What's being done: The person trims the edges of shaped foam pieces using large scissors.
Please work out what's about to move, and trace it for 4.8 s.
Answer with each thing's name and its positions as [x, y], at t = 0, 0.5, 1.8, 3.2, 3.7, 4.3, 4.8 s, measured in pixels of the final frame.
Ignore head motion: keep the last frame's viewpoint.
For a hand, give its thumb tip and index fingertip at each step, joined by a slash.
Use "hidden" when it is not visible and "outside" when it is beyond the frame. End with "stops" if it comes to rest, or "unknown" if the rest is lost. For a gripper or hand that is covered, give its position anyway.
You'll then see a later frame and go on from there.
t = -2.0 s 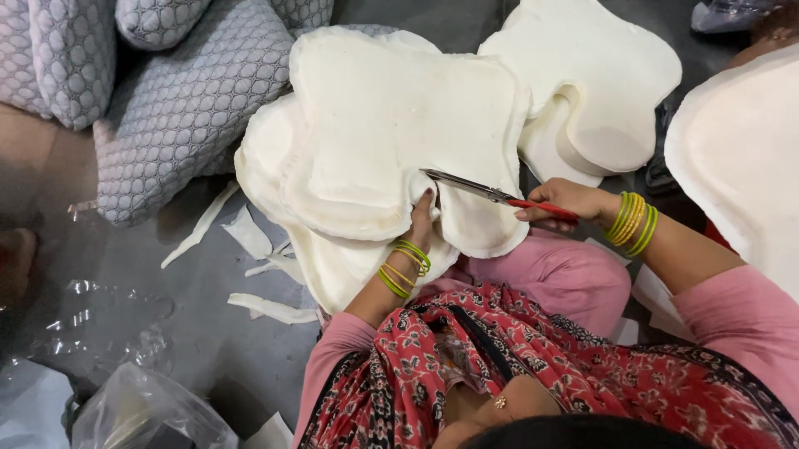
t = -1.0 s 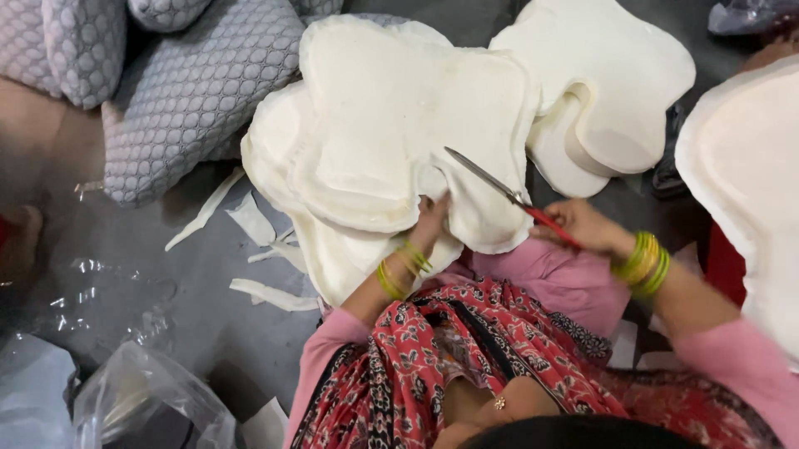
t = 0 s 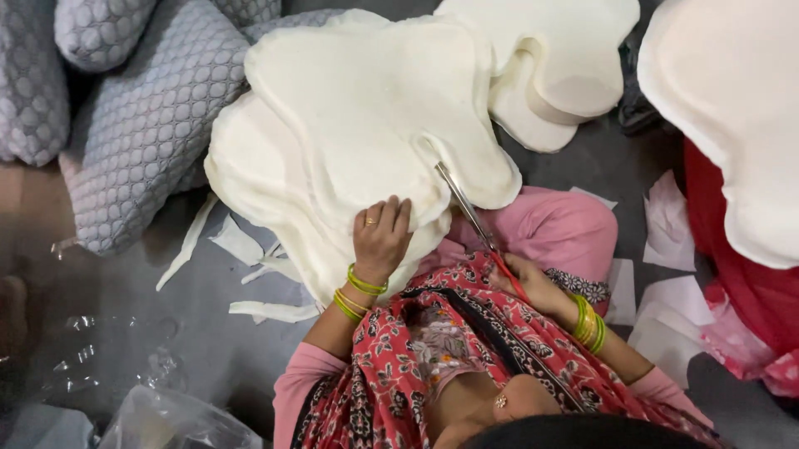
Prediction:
large red-handled scissors: [487, 239] [473, 233] [468, 217] [489, 197] [448, 189] [450, 181] [443, 189]
white notched foam cushion: [381, 118] [383, 114] [389, 109] [354, 124] [333, 128] [332, 129] [340, 124]
small white foam offcut: [426, 150] [426, 150] [426, 150] [426, 150] [366, 172] stops
left hand: [408, 221]/[406, 197] [413, 216]/[412, 196] [413, 221]/[412, 200] [401, 262]/[401, 212] [397, 187]/[356, 170] [387, 177]/[366, 172] [369, 176]/[349, 165]
right hand: [492, 280]/[493, 273] [470, 272]/[482, 267] [471, 256]/[494, 253] [502, 238]/[512, 230] [461, 229]/[477, 220] [458, 223]/[468, 217] [461, 226]/[468, 217]

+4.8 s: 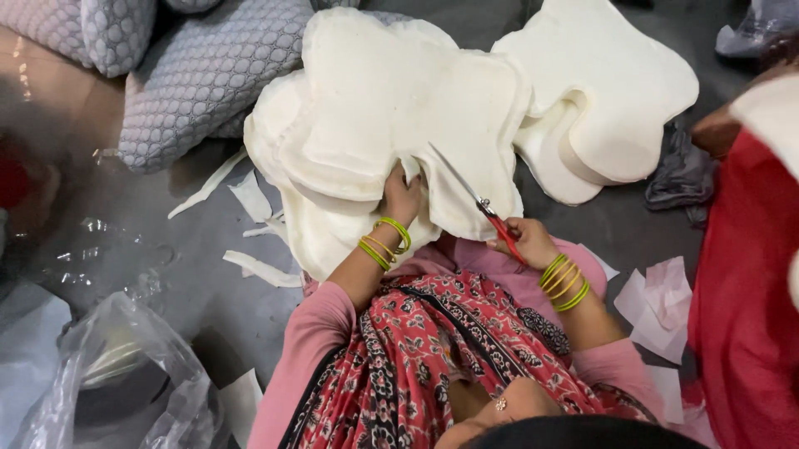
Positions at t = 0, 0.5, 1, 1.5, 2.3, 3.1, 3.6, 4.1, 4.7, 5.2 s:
large red-handled scissors: [483, 206] [488, 183] [490, 173] [484, 168] [488, 166] [481, 167] [491, 171] [503, 184] [502, 176] [439, 147]
small white foam offcut: [411, 168] [409, 169] [408, 170] [408, 169] [410, 169] [412, 171] [418, 180] [282, 221] [141, 266] [141, 266]
left hand: [417, 174]/[401, 158] [413, 177]/[406, 175] [411, 178]/[403, 169] [412, 181]/[404, 173] [412, 181]/[407, 179] [413, 181]/[407, 180] [417, 186]/[413, 181] [278, 230]/[272, 228] [374, 196]/[348, 167] [360, 170]/[328, 147]
right hand: [490, 245]/[498, 239] [511, 212]/[525, 206] [515, 196]/[522, 193] [508, 189]/[517, 187] [516, 192]/[526, 183] [509, 194]/[520, 184] [517, 202]/[526, 190] [515, 226]/[524, 216] [495, 216]/[521, 197] [447, 191]/[462, 157]

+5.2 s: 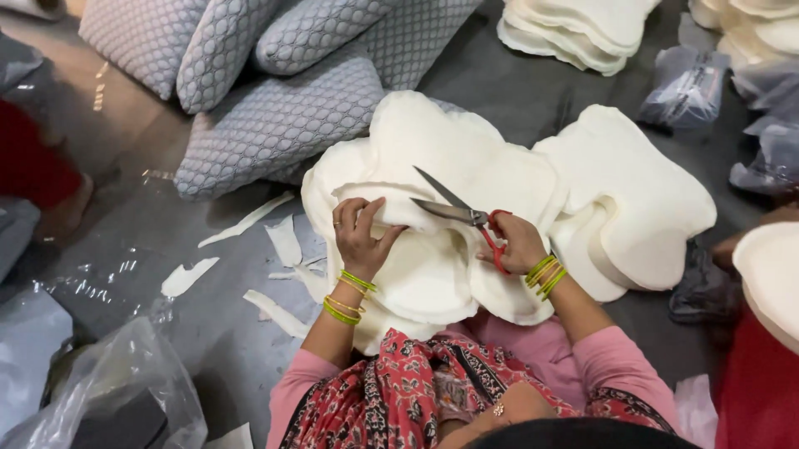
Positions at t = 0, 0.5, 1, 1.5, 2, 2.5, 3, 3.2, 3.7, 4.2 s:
large red-handled scissors: [474, 217] [457, 217] [455, 220] [458, 220] [482, 229] [485, 239] [488, 237] [489, 237] [498, 235] [509, 232]
white notched foam cushion: [456, 181] [449, 173] [447, 171] [443, 173] [440, 184] [450, 186] [450, 185] [451, 184] [456, 183] [465, 181]
left hand: [403, 224]/[381, 200] [400, 227]/[376, 203] [398, 231]/[376, 207] [397, 235]/[378, 210] [409, 248]/[400, 224] [421, 255]/[419, 235] [424, 253]/[426, 233] [432, 254]/[435, 237] [441, 250]/[452, 234] [462, 257]/[474, 240]
right hand: [476, 258]/[494, 229] [456, 254]/[475, 230] [458, 261]/[476, 230] [466, 261]/[486, 235] [502, 267]/[518, 241] [499, 278]/[519, 251] [504, 273]/[524, 252] [502, 276]/[528, 255] [506, 275]/[538, 258] [513, 273]/[544, 255]

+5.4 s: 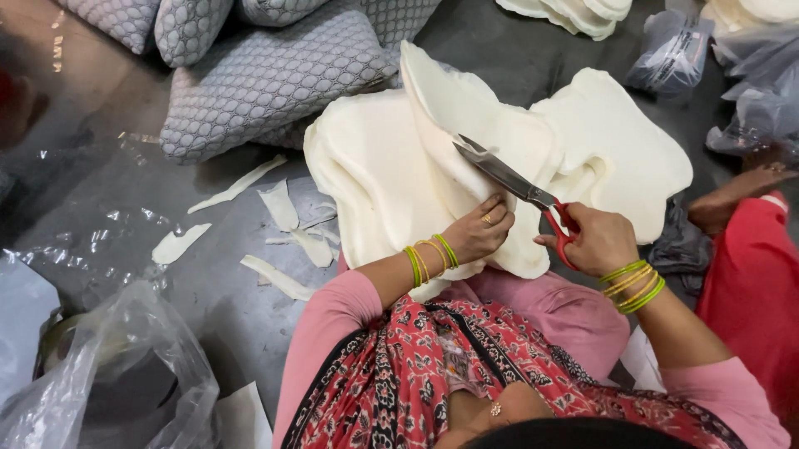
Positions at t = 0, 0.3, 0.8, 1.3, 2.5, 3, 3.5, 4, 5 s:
large red-handled scissors: [537, 196] [545, 194] [553, 183] [547, 173] [524, 149] [564, 154] [533, 202] [559, 248] [616, 275]
white notched foam cushion: [484, 147] [485, 146] [486, 148] [484, 150] [478, 146] [484, 144] [486, 147] [473, 167] [488, 128]
left hand: [498, 234]/[502, 222] [500, 236]/[503, 225] [509, 239]/[507, 232] [510, 237]/[510, 228] [513, 237]/[511, 227] [511, 239]/[515, 226] [484, 255]/[492, 239] [415, 129]/[393, 147] [457, 218]/[465, 215]
right hand: [536, 240]/[568, 227] [549, 232]/[578, 218] [556, 229]/[596, 219] [549, 220]/[586, 202] [535, 192]/[565, 172] [561, 200]/[586, 193] [514, 240]/[535, 231] [534, 280]/[546, 272] [581, 293]/[579, 297]

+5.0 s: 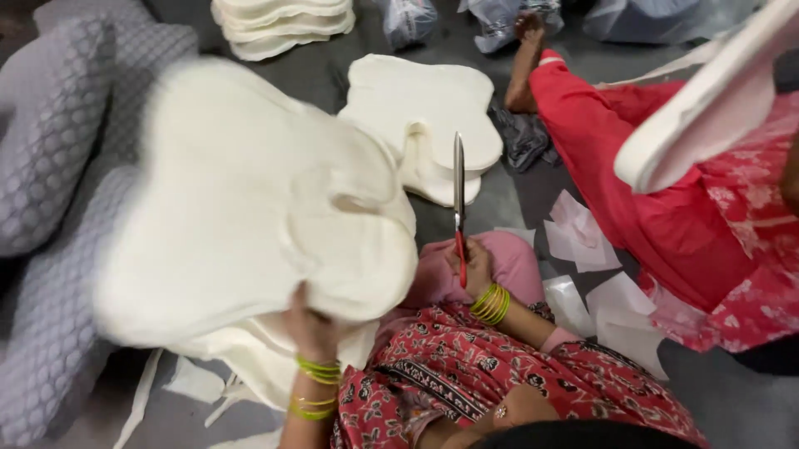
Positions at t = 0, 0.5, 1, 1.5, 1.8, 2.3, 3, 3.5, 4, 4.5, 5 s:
large red-handled scissors: [459, 218] [439, 238] [415, 266] [408, 266] [409, 294] [404, 301] [386, 308] [374, 310] [376, 307] [389, 296] [376, 294]
white notched foam cushion: [256, 206] [266, 257] [260, 262] [248, 262] [248, 262] [248, 262] [244, 271] [245, 274] [246, 271] [240, 268] [247, 269]
left hand: [302, 287]/[308, 277] [348, 339]/[333, 319] [330, 291]/[326, 293] outside/[251, 436] [207, 409]/[172, 422] [298, 344]/[276, 353] [310, 339]/[304, 349] [314, 341]/[307, 349] [314, 345]/[307, 351] [291, 352]/[288, 367] [279, 332]/[278, 336]
right hand: [449, 251]/[452, 254] [440, 278]/[446, 266] [425, 304]/[435, 289] [422, 304]/[432, 286] [445, 321]/[442, 309] [444, 318]/[444, 313] [417, 311]/[431, 311] [404, 318]/[416, 319] [407, 321]/[417, 319] [425, 308]/[434, 300] [409, 301]/[420, 298]

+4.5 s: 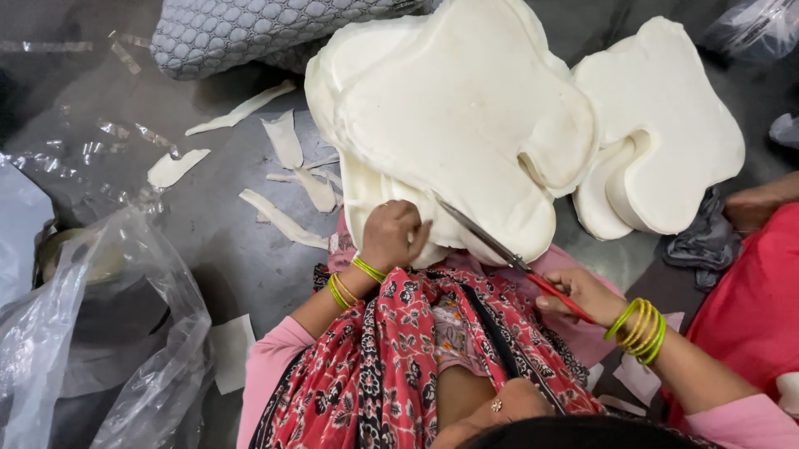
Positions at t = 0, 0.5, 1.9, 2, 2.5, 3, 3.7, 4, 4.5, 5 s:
large red-handled scissors: [517, 262] [513, 250] [493, 234] [494, 237] [509, 225] [502, 223] [504, 221] [499, 223] [484, 216] [488, 218]
left hand: [430, 224]/[415, 231] [428, 199]/[420, 200] [418, 201]/[414, 200] [415, 203]/[410, 202] [409, 190]/[404, 202] [407, 192]/[406, 199] [406, 193]/[407, 195] [406, 193]/[407, 196] [408, 193]/[408, 200] [397, 183]/[395, 190]
right hand: [537, 302]/[548, 304] [534, 285]/[542, 291] [513, 268]/[505, 262] [515, 274]/[514, 266] [534, 262]/[535, 260] [529, 254]/[535, 255] [532, 252]/[541, 252] [527, 252]/[536, 253] [511, 248]/[513, 246] [513, 252]/[521, 250]

